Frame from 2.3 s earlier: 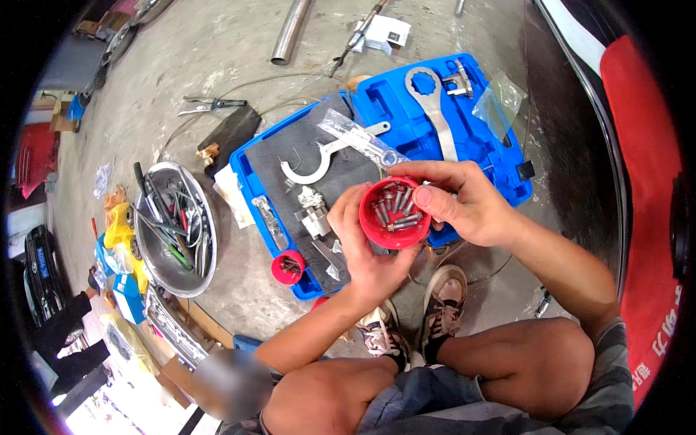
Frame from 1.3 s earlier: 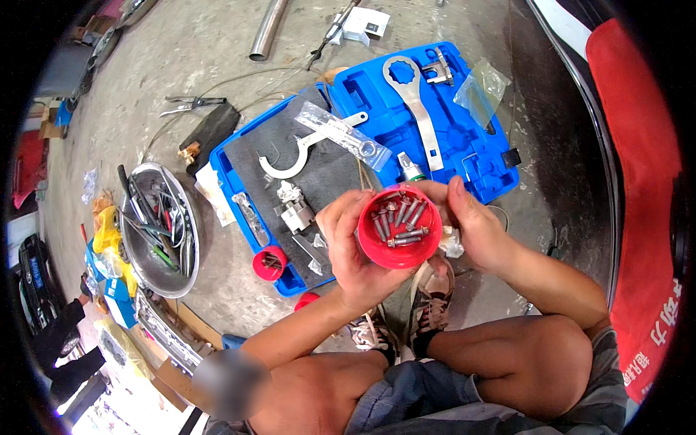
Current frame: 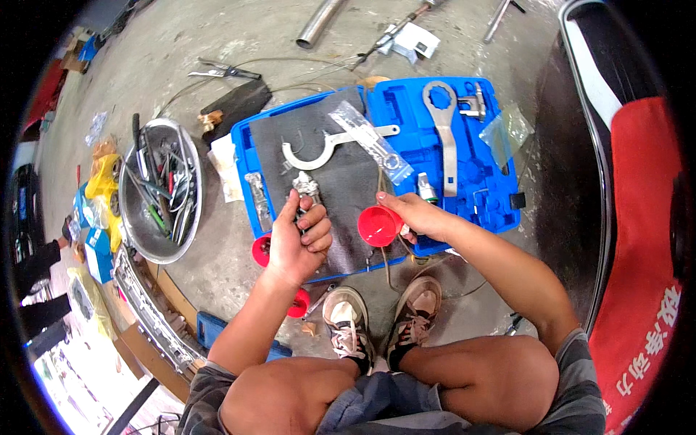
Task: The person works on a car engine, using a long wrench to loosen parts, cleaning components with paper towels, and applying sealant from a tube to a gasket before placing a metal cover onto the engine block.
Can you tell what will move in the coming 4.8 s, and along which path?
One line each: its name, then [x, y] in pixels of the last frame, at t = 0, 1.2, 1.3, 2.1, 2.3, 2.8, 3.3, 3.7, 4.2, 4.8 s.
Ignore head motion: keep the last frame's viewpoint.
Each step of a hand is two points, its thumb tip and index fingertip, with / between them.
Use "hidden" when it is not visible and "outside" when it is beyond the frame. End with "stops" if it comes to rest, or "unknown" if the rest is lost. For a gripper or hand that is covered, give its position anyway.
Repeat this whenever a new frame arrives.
red plastic cup: [378, 225] [368, 199] stops
handful of steel bolts: [303, 213] [198, 431] outside hidden hidden hidden hidden hidden hidden hidden
left hand: [294, 191]/[303, 204] [171, 381]/[197, 421] [159, 426]/outside unknown
right hand: [381, 193]/[387, 223] [484, 278]/[476, 349] [496, 357]/[481, 409] unknown

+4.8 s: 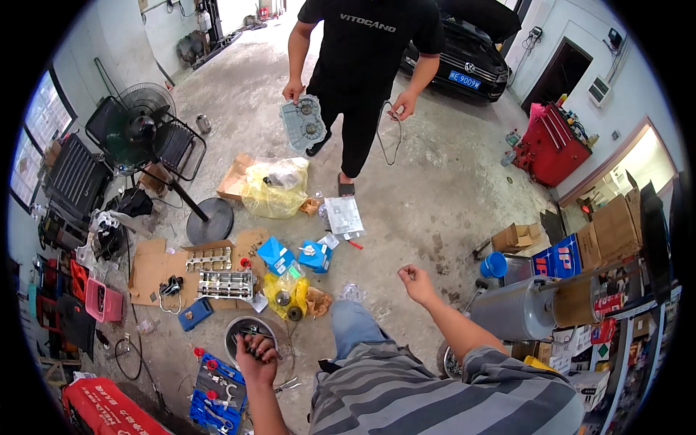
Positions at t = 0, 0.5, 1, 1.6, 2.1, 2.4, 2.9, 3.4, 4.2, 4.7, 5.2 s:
handful of steel bolts: [257, 349] [345, 269] [435, 179] [413, 219] hidden hidden hidden hidden hidden hidden hidden
metal and rubber gasket: [388, 133] [388, 133] [416, 136] [383, 169] [315, 249] [291, 296] outside outside outside hidden hidden
grey metal engine cover: [303, 121] [303, 121] [303, 121] [303, 121] [321, 128] [330, 136] [328, 217] [251, 404] hidden hidden hidden
left hand: [237, 333]/[246, 337] [350, 238]/[362, 240] [446, 171]/[435, 164] [414, 197]/[411, 196] [328, 306]/[332, 302] [306, 381]/[315, 363] outside outside outside unknown
right hand: [400, 272]/[401, 273] [429, 175]/[421, 184] [409, 158]/[404, 170] [394, 186]/[394, 204] [345, 94]/[338, 111] [344, 108]/[334, 120] [339, 198]/[328, 209] [238, 406]/[241, 400] unknown

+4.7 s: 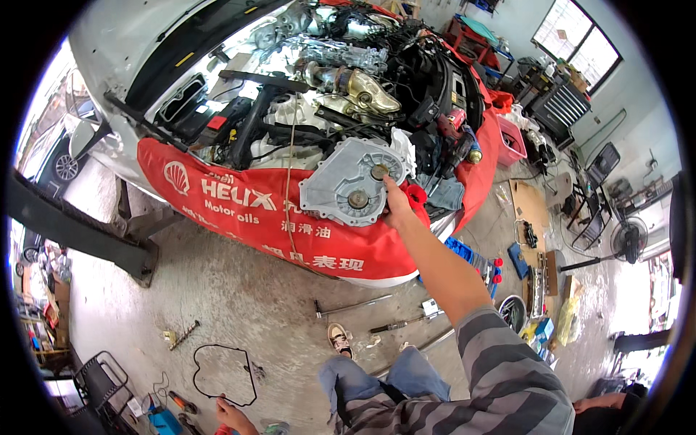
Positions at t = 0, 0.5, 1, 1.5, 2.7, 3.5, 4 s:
metal and rubber gasket: [224, 374] [224, 345] [231, 330] [365, 202] [562, 210] [540, 109] [502, 74]
left hand: [217, 398]/[219, 398] [211, 367]/[216, 366] [211, 359]/[214, 356] [314, 249]/[308, 232] [554, 207]/[553, 213] [538, 114]/[533, 115] [470, 128]/[468, 134]
right hand: [383, 176]/[376, 186] [380, 176]/[375, 192] [392, 190]/[388, 205] [482, 385]/[478, 385] [570, 259]/[567, 260] [544, 105]/[545, 103] [513, 65]/[514, 66]

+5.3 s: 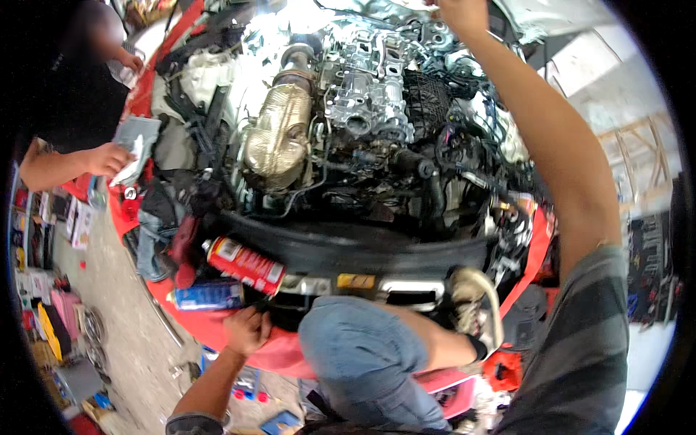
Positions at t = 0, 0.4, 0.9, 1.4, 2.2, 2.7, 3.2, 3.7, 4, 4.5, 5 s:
metal and rubber gasket: [408, 11] [288, 85] [254, 123] [260, 87] [243, 115] [254, 107] [264, 99] [273, 93] [278, 102] [269, 51] [380, 47]
left hand: [267, 316]/[262, 320] [275, 352]/[271, 353] [273, 340]/[267, 343] [284, 355]/[281, 359] [285, 355]/[287, 345] [376, 360]/[390, 364] [484, 328]/[494, 329] [467, 346]/[478, 348] [460, 356]/[470, 358] [317, 361]/[333, 364] [185, 277]/[204, 288]
right hand: outside [305, 80]/[300, 74] [264, 83]/[265, 79] [268, 110]/[262, 101] [275, 110]/[268, 102] [305, 77]/[296, 72] [306, 61]/[291, 64] [307, 72]/[300, 61] [293, 71]/[287, 66] [271, 20]/[269, 19] [370, 8]/[383, 11]

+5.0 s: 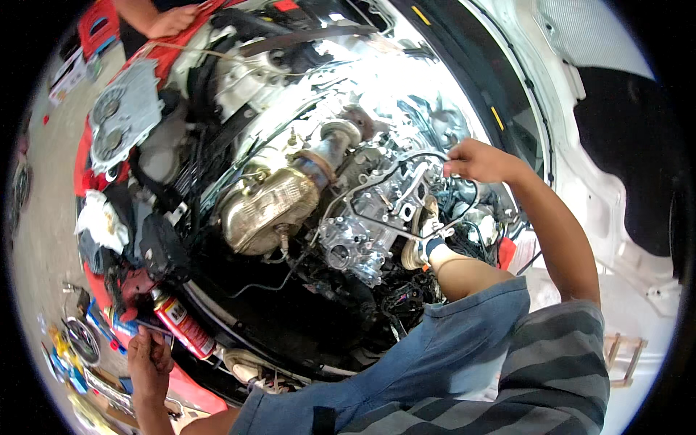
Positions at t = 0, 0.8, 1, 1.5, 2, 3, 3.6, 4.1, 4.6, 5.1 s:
handful of steel bolts: [155, 343] [386, 231] [385, 217] [372, 218] hidden hidden hidden hidden hidden hidden
metal and rubber gasket: [413, 196] [393, 195] [390, 194] [386, 198] [396, 180] stops
left hand: [135, 325]/[150, 342] [382, 206]/[389, 217] [379, 196]/[388, 205] [360, 200]/[374, 209] [426, 181]/[416, 165] [401, 128]/[416, 119] [195, 218]/[225, 245] [162, 360]/[172, 356] [185, 342]/[196, 336] [179, 333]/[187, 335]
right hand: [440, 169]/[448, 176] [431, 163]/[426, 159] [421, 159]/[416, 151] [410, 155]/[407, 141] [395, 163]/[390, 177] [452, 135]/[440, 136] [352, 255]/[329, 247] [169, 324]/[154, 308] [166, 299]/[170, 278] [168, 298]/[172, 283]

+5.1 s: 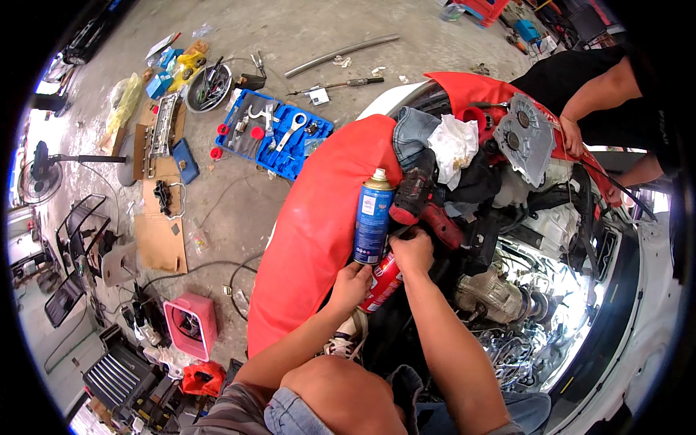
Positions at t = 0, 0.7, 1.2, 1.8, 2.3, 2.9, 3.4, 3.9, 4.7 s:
sealant tube with white nozzle: hidden [398, 245] [458, 280] [562, 363] [541, 366] [528, 370] [529, 371] [530, 372] [535, 375]
left hand: [369, 263]/[373, 272] [360, 258]/[362, 269] [395, 229]/[394, 272] [549, 374]/[542, 367] [543, 372]/[535, 371] [526, 380]/[526, 371] [527, 380]/[529, 372] [528, 381]/[530, 373] [534, 387]/[535, 377]
right hand: [392, 236]/[403, 233] [399, 243]/[406, 237] [474, 279]/[474, 266] [570, 368]/[569, 362] [536, 379]/[541, 365] [528, 378]/[531, 368] [529, 377]/[532, 369] [529, 377]/[532, 370] [550, 380]/[555, 363]

